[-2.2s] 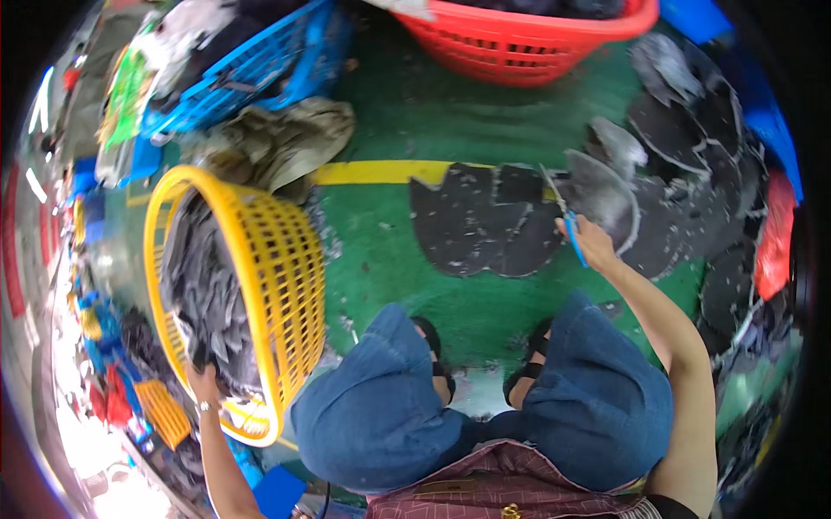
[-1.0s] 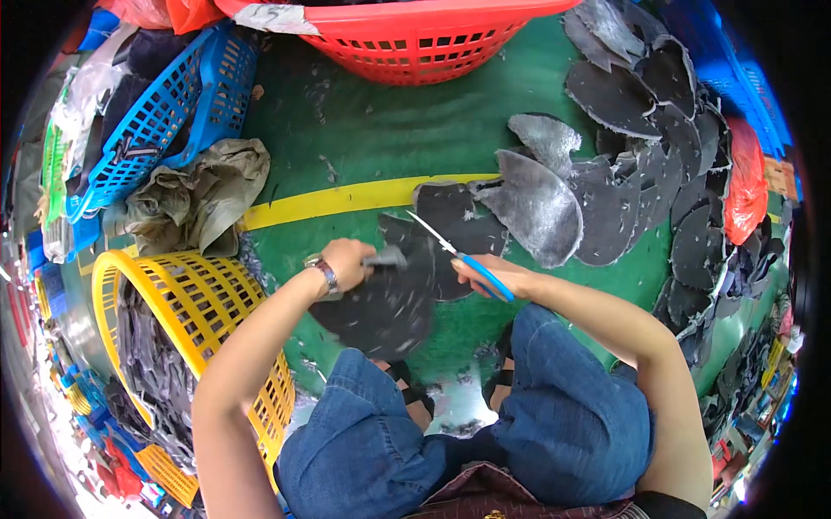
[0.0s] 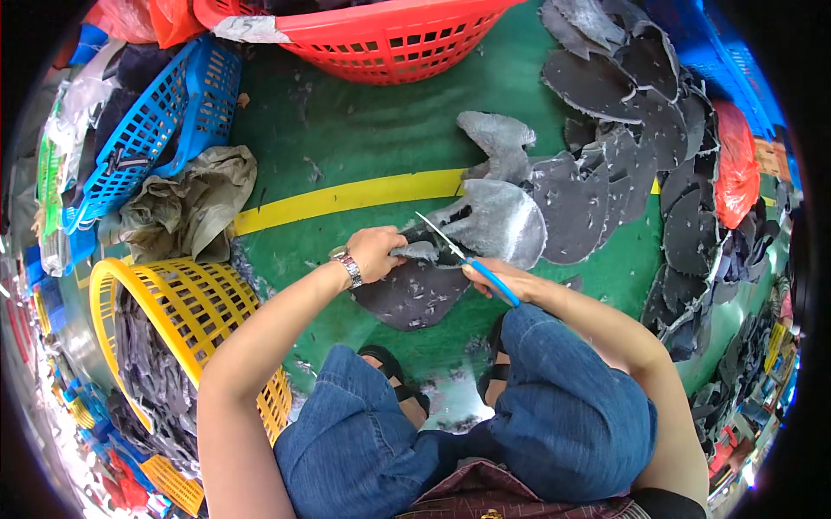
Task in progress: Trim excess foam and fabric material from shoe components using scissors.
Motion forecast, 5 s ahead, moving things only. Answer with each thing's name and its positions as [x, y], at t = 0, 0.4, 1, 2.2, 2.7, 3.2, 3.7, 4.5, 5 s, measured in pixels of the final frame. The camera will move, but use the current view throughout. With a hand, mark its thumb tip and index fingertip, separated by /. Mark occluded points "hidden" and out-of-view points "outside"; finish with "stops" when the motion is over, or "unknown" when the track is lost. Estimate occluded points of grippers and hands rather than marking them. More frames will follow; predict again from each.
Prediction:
blue-handled scissors: [469, 261] [539, 245] [498, 249] [460, 288] [448, 306] [514, 194] [533, 197] [508, 289] [513, 251]
bunch of grey fur-lined shoe pieces: [409, 283] [392, 303] [431, 268] [416, 286] [404, 304] [401, 157] [468, 201] [428, 201] [406, 197]
chain of linked grey shoe pieces: [571, 201] [569, 200] [575, 194] [561, 218] [558, 220] [579, 209] [603, 213] [589, 216] [596, 203]
left hand: [400, 260]/[401, 250] [376, 302]/[395, 274] [440, 230]/[443, 223] [383, 286]/[396, 274] [367, 313]/[379, 297] [382, 198]/[382, 173] [476, 229]/[473, 209] [440, 233]/[430, 208] [392, 221]/[382, 199]
right hand: [461, 268]/[474, 285] [518, 242]/[533, 235] [486, 247]/[478, 253] [460, 309]/[478, 308] [450, 331]/[466, 310] [499, 205]/[511, 205] [500, 219]/[514, 210] [516, 290]/[501, 322] [492, 273]/[496, 274]

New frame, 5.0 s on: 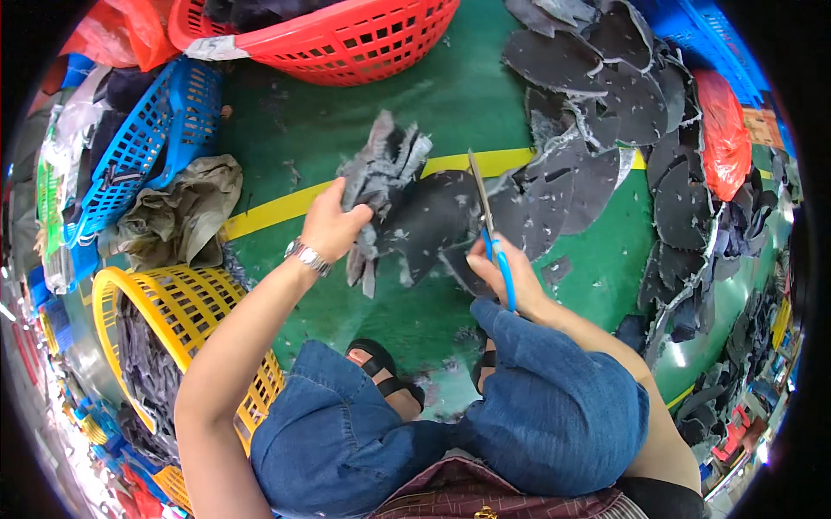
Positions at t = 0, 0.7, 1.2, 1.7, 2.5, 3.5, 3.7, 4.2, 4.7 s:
blue-handled scissors: [490, 234] [438, 232] [551, 223] [563, 196] [401, 282] [379, 273] [375, 272] [377, 283] [373, 281]
bunch of grey fur-lined shoe pieces: [380, 188] hidden [137, 340] [128, 329] stops
stack of dark grey shoe pieces: [435, 221] [435, 221] [435, 221] [482, 219] [324, 298] [326, 300] [328, 295] [330, 289] [334, 290]
chain of linked grey shoe pieces: [561, 188] [561, 188] [561, 188] [579, 154] [449, 191] stops
left hand: [367, 212]/[358, 192] [64, 414]/[49, 406] [154, 331]/[142, 305] [482, 192]/[479, 147] [321, 273]/[315, 255] [331, 254]/[329, 240] [331, 250]/[328, 238] [328, 254]/[325, 250] [327, 254]/[323, 249]
right hand: [468, 256]/[475, 258] [435, 262]/[441, 249] [532, 231]/[542, 226] [542, 210]/[558, 201] [387, 289]/[426, 307] [365, 275]/[400, 304] [362, 275]/[396, 305] [361, 298]/[403, 299] [362, 294]/[401, 289]

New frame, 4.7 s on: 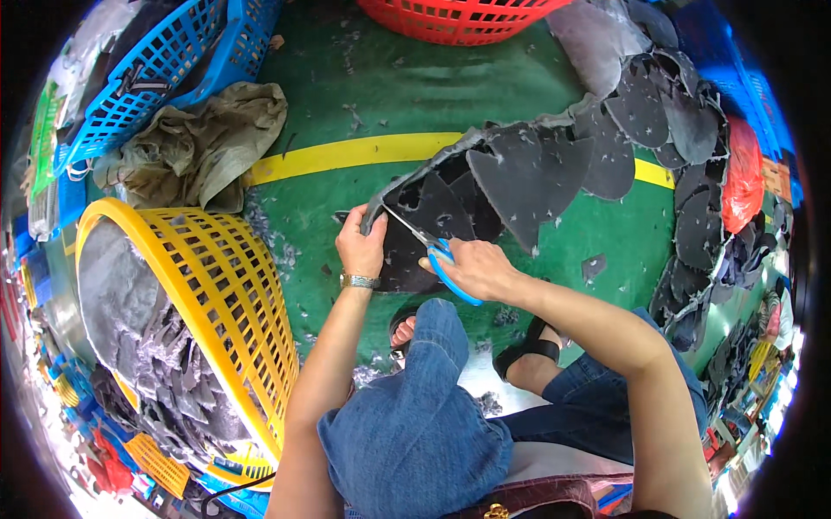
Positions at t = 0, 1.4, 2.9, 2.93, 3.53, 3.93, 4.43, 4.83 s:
blue-handled scissors: [434, 249] [482, 208] [525, 232] [520, 231] [490, 227] [533, 217] [520, 186] [502, 207]
stack of dark grey shoe pieces: [403, 253] [411, 242] [439, 242] [440, 243] [426, 248] [349, 268] [442, 211] [433, 224]
chain of linked grey shoe pieces: [532, 171] [533, 159] [563, 168] [566, 170] [554, 169] [556, 165] [578, 155] [565, 146]
left hand: [379, 214]/[373, 208] [402, 210]/[400, 194] [433, 208]/[431, 197] [430, 210]/[429, 200] [416, 220]/[415, 209] [377, 261]/[389, 247] [450, 168]/[455, 150] [405, 194]/[418, 179]
right hand: [425, 262]/[460, 262] [472, 207]/[479, 243] [522, 236]/[529, 259] [517, 233]/[523, 262] [482, 231]/[510, 247] [523, 222]/[538, 236] [514, 186]/[523, 217] [502, 200]/[495, 236]

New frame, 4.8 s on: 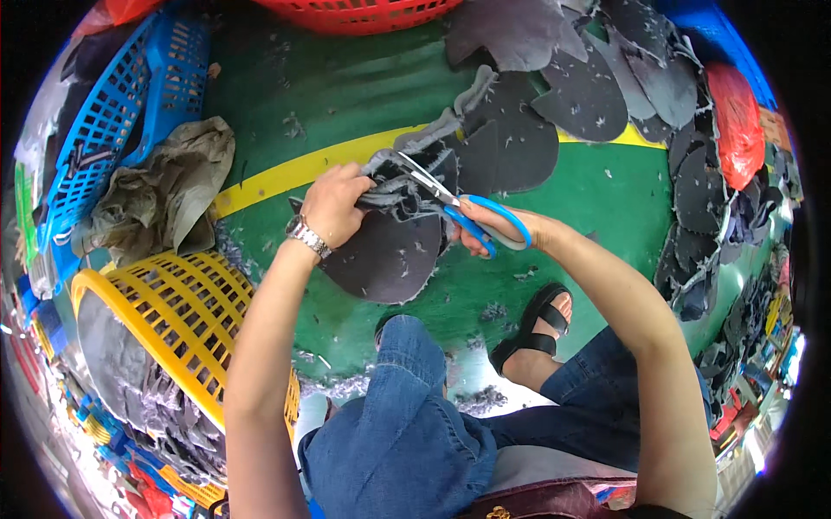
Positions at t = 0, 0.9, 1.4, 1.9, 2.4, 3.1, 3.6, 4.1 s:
blue-handled scissors: [461, 205] [435, 216] [452, 211] [463, 167] [451, 198] [416, 215] [424, 211] [490, 187]
stack of dark grey shoe pieces: [383, 240] [383, 263] [378, 266] [392, 224] [371, 247] [325, 285] [53, 407] [197, 385]
chain of linked grey shoe pieces: [526, 123] [509, 125] [512, 120] [525, 108] [513, 103] [466, 92] [501, 87] [501, 87]
left hand: [357, 207]/[368, 189] [361, 237]/[354, 223] [342, 268]/[340, 230] [385, 178]/[383, 157] [360, 213]/[353, 197] [312, 263]/[302, 239] unknown
right hand: [458, 199]/[459, 237] [428, 229]/[458, 238] [450, 230]/[474, 223] [454, 172]/[474, 200] [443, 209]/[469, 227] [411, 233]/[444, 237] [415, 224]/[442, 235] [465, 211]/[485, 197]

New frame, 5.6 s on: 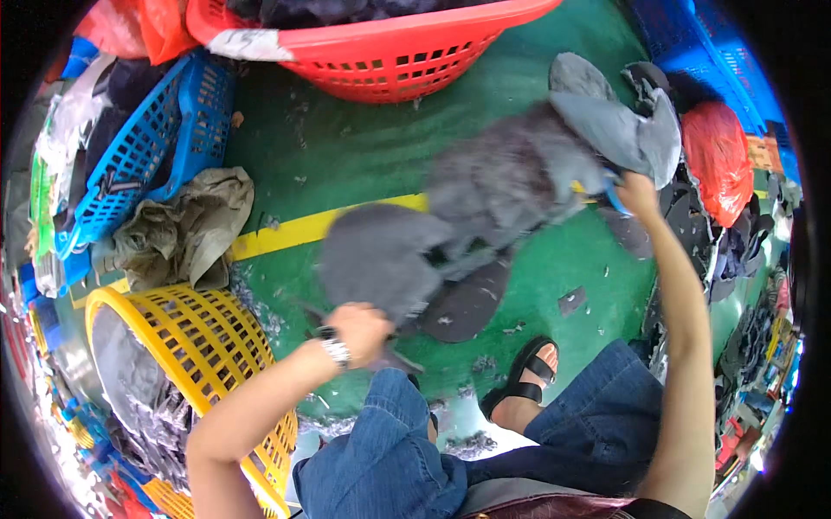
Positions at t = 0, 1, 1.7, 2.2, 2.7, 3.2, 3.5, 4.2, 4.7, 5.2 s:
blue-handled scissors: [610, 191] [442, 308] [446, 312] [429, 311] [424, 312] [487, 309] [480, 284] [472, 296] [500, 235] [473, 256]
stack of dark grey shoe pieces: [379, 272] [388, 312] [388, 313] [387, 315] [385, 313] [424, 321] [425, 309] [404, 305] [404, 319] [403, 294]
chain of linked grey shoe pieces: [545, 169] [539, 215] [539, 216] [532, 221] [531, 222] [534, 217] [538, 212] [542, 209] [564, 194] [559, 191]
left hand: [375, 343]/[387, 333] [379, 280]/[371, 278] [372, 283]/[363, 281] [375, 285]/[367, 291] [370, 285]/[364, 287] [408, 311]/[411, 301] [399, 269]/[398, 267] [371, 272]/[369, 269] [412, 289]/[437, 277] [404, 251]/[408, 240]
right hand: [625, 181]/[630, 164] [433, 319]/[447, 327] [438, 328]/[462, 326] [416, 319]/[437, 324] [414, 324]/[435, 324] [479, 323]/[491, 331] [473, 286]/[483, 314] [470, 294]/[477, 323] [492, 234]/[496, 265] [464, 256]/[464, 286]

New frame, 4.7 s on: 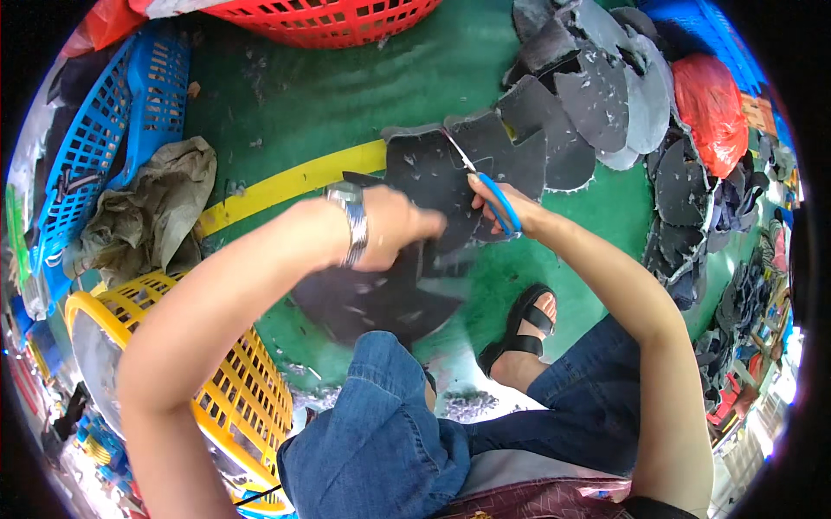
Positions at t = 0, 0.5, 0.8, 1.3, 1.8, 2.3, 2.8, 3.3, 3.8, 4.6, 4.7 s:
blue-handled scissors: [479, 178] [451, 203] [448, 247] [484, 179] [484, 193] [465, 188] [390, 218] [388, 218] [424, 197] [460, 218] [432, 236]
stack of dark grey shoe pieces: [383, 279] [385, 249] [338, 286] [412, 227] [396, 272] [385, 250] [326, 292] [84, 470] [220, 446] hidden hidden
chain of linked grey shoe pieces: [545, 130] [540, 126] [537, 131] [563, 117] [541, 108] [529, 119] [471, 142] [493, 145] [493, 145] [530, 144] [520, 150]
left hand: [385, 244]/[413, 228] [375, 204]/[378, 192] [342, 270]/[351, 255] [413, 183]/[409, 170] [393, 246]/[402, 219] [379, 209]/[377, 192] [323, 262]/[318, 240] unknown
right hand: [470, 176]/[477, 211] [441, 203]/[444, 236] [443, 254]/[459, 266] [470, 186]/[488, 204] [472, 207]/[489, 207] [458, 204]/[482, 202] [384, 241]/[412, 234] [387, 229]/[399, 235] [409, 213]/[427, 221] [461, 223]/[452, 252] [432, 238]/[432, 265]

